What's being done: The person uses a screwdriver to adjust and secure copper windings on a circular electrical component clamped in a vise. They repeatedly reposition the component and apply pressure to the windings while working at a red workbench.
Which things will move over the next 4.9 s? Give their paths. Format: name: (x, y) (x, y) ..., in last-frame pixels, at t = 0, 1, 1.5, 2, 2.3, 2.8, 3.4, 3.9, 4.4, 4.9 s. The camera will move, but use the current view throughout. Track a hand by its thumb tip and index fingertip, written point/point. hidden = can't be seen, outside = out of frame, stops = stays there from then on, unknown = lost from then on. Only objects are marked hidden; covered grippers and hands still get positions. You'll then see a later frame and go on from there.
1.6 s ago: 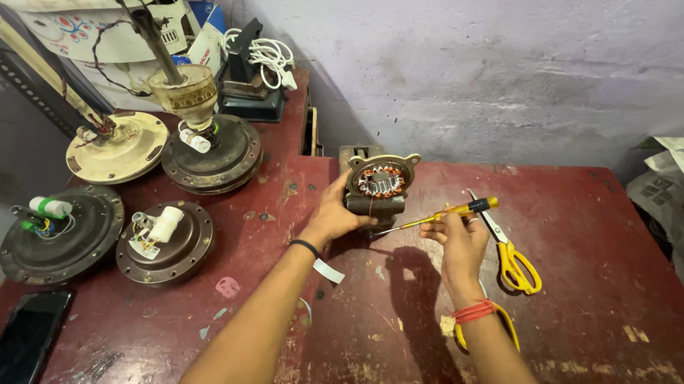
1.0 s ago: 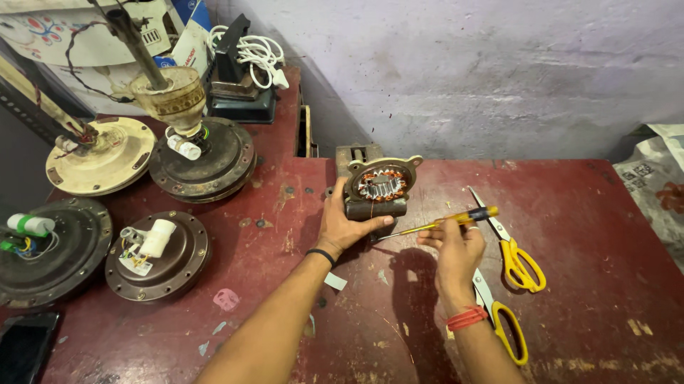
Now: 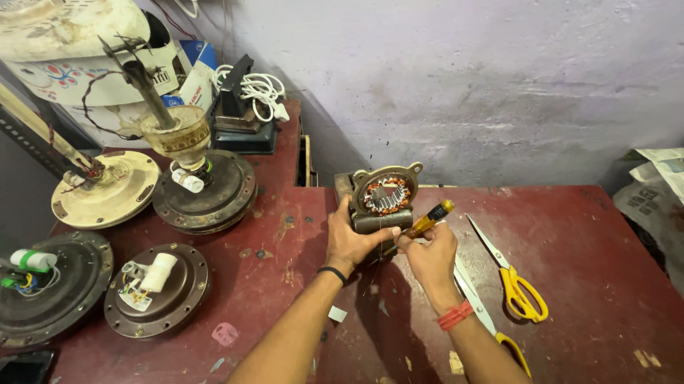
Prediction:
yellow-handled screwdriver: (417, 228) (382, 228) (411, 192) (445, 299) (432, 304) (432, 304) (432, 304) (432, 304) (439, 307) (416, 247)
left hand: (400, 230)/(368, 206) (377, 210)/(364, 202) (374, 223)/(362, 214) (371, 249)/(335, 215) (335, 262)/(321, 238) (336, 263)/(325, 244) (365, 278)/(350, 283) (372, 266)/(383, 276) (380, 273)/(385, 270) (355, 280)/(353, 275)
right hand: (401, 233)/(414, 226) (377, 240)/(385, 234) (403, 194)/(409, 199) (435, 284)/(449, 282) (389, 279)/(391, 284) (373, 267)/(370, 276) (434, 274)/(439, 272) (472, 296)/(470, 296) (434, 286)/(452, 272) (427, 240)/(435, 223)

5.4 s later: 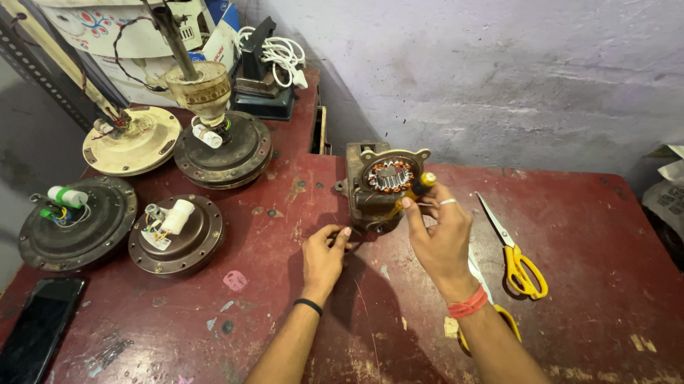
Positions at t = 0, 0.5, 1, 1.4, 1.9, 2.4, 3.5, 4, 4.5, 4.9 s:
yellow-handled screwdriver: (407, 201) (383, 199) (308, 228) (319, 227) (462, 278) (447, 278) stops
left hand: (348, 230)/(348, 231) (350, 231)/(348, 232) (346, 242)/(339, 233) (344, 237)/(338, 237) (353, 245)/(348, 230) (351, 242)/(348, 235) (340, 237)/(340, 232) (340, 225)/(342, 223) (341, 186)/(344, 176) (349, 185)/(356, 177)
right hand: (405, 197)/(415, 180) (378, 205)/(387, 184) (313, 234)/(304, 221) (337, 242)/(323, 218) (454, 255)/(458, 250) (382, 231)/(380, 240) (376, 232)/(381, 239) (377, 228)/(377, 236) (373, 228)/(373, 233) (373, 231)/(376, 240)

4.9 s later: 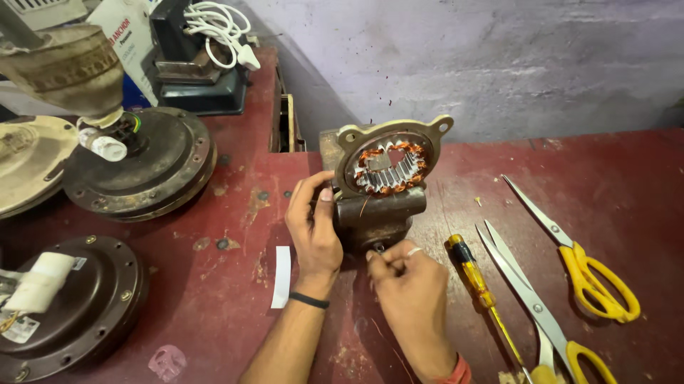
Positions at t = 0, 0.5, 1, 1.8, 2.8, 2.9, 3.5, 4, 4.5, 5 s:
left hand: (324, 188)/(333, 174) (321, 194)/(331, 179) (318, 195)/(330, 180) (339, 185)/(337, 173) (352, 206)/(350, 167) (351, 200)/(347, 166) (344, 192)/(339, 164) (348, 193)/(345, 169) (347, 191)/(338, 170) (377, 196)/(350, 156)
right hand: (371, 251)/(377, 264) (374, 253)/(377, 265) (368, 254)/(375, 266) (438, 150)/(431, 141) (409, 122)/(400, 110) (400, 120)/(395, 113) (422, 106)/(426, 89) (431, 194)/(441, 181) (386, 192)/(400, 143) (385, 193)/(397, 147)

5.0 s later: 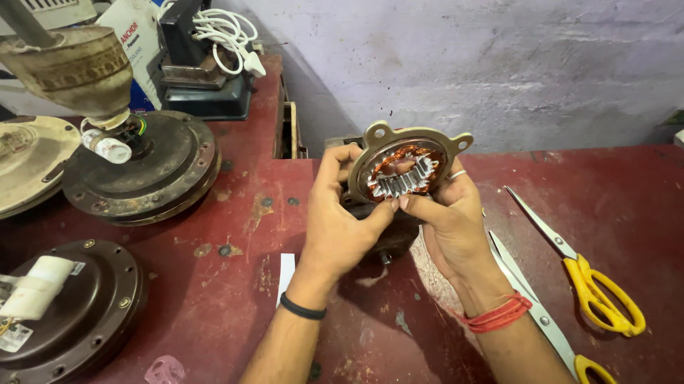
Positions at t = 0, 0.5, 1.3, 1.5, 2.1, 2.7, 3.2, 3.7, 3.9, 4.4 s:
left hand: (394, 200)/(368, 158) (394, 196)/(386, 158) (399, 199)/(386, 175) (397, 196)/(386, 174) (395, 198)/(385, 179) (399, 199)/(388, 165) (395, 189)/(389, 150) (375, 203)/(375, 150) (370, 197)/(383, 157) (363, 183)/(362, 136)
right hand: (402, 198)/(415, 152) (408, 198)/(417, 157) (415, 203)/(424, 151) (427, 203)/(429, 151) (418, 196)/(435, 147) (430, 187)/(436, 152) (436, 191)/(436, 151) (458, 186)/(454, 153) (452, 203)/(448, 192) (392, 260)/(397, 256)

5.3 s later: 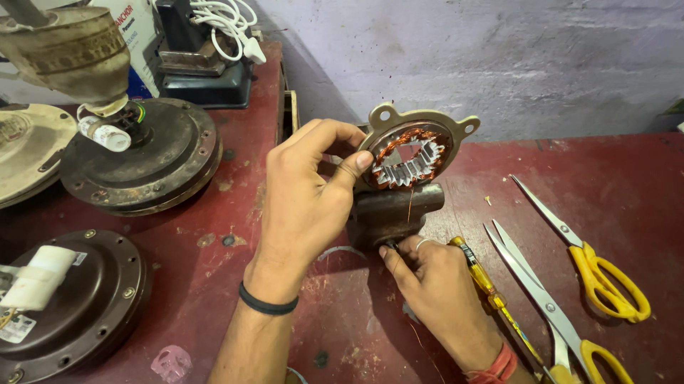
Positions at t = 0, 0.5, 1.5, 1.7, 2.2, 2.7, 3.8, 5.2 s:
left hand: (368, 154)/(360, 139) (366, 151)/(363, 131) (366, 156)/(363, 136) (365, 155)/(362, 136) (354, 149)/(355, 128) (354, 153)/(350, 139) (366, 140)/(366, 123) (375, 146)/(378, 118)

